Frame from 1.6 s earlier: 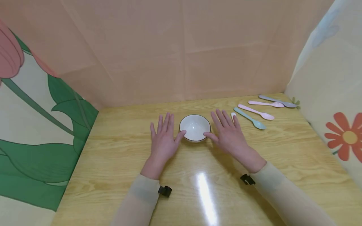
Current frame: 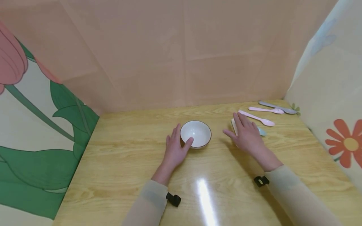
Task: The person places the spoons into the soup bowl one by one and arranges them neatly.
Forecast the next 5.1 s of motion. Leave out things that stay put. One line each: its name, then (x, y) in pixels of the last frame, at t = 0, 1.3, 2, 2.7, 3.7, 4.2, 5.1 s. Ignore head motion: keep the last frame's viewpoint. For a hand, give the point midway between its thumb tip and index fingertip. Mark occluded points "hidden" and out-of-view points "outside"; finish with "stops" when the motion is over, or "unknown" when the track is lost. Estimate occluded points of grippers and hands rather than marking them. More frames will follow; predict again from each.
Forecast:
white spoon: (237, 132) (237, 132) (237, 132) (238, 134) (237, 132) (231, 127) (213, 119)
right hand: (236, 121) (244, 121) (242, 130) (242, 132) (239, 123) (235, 117) (218, 110)

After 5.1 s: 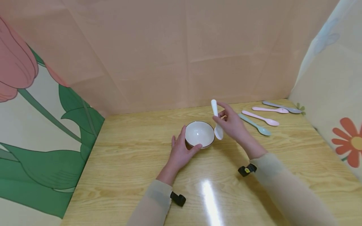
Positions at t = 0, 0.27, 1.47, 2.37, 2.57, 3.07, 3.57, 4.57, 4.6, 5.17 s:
white spoon: (217, 119) (211, 119) (196, 128) stops
right hand: (221, 110) (215, 110) (199, 119) (196, 124) (196, 124) (200, 121) (212, 116) (243, 108) (244, 108) (255, 110)

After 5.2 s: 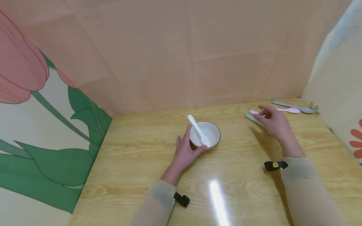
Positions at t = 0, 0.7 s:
right hand: (263, 110) (266, 117)

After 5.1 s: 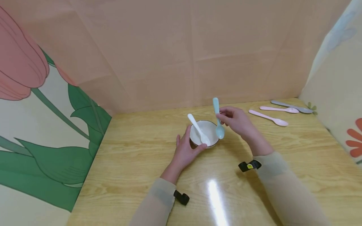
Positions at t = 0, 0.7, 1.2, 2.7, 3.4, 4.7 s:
teal spoon: (218, 118) (204, 123) (201, 127) stops
right hand: (223, 114) (209, 119) (206, 120) (205, 122) (212, 118) (257, 106)

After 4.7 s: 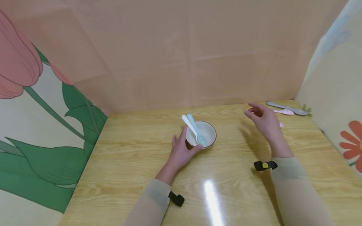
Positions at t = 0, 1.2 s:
right hand: (253, 107) (270, 113)

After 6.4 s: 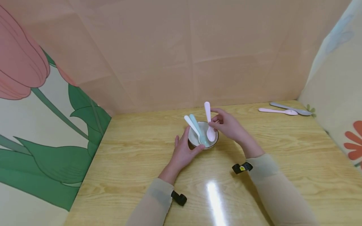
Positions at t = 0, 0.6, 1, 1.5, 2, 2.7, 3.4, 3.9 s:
pink spoon: (209, 121) (204, 126) (203, 128) stops
right hand: (216, 116) (210, 121) (209, 123) (209, 123) (209, 125) (209, 126) (214, 121) (229, 117)

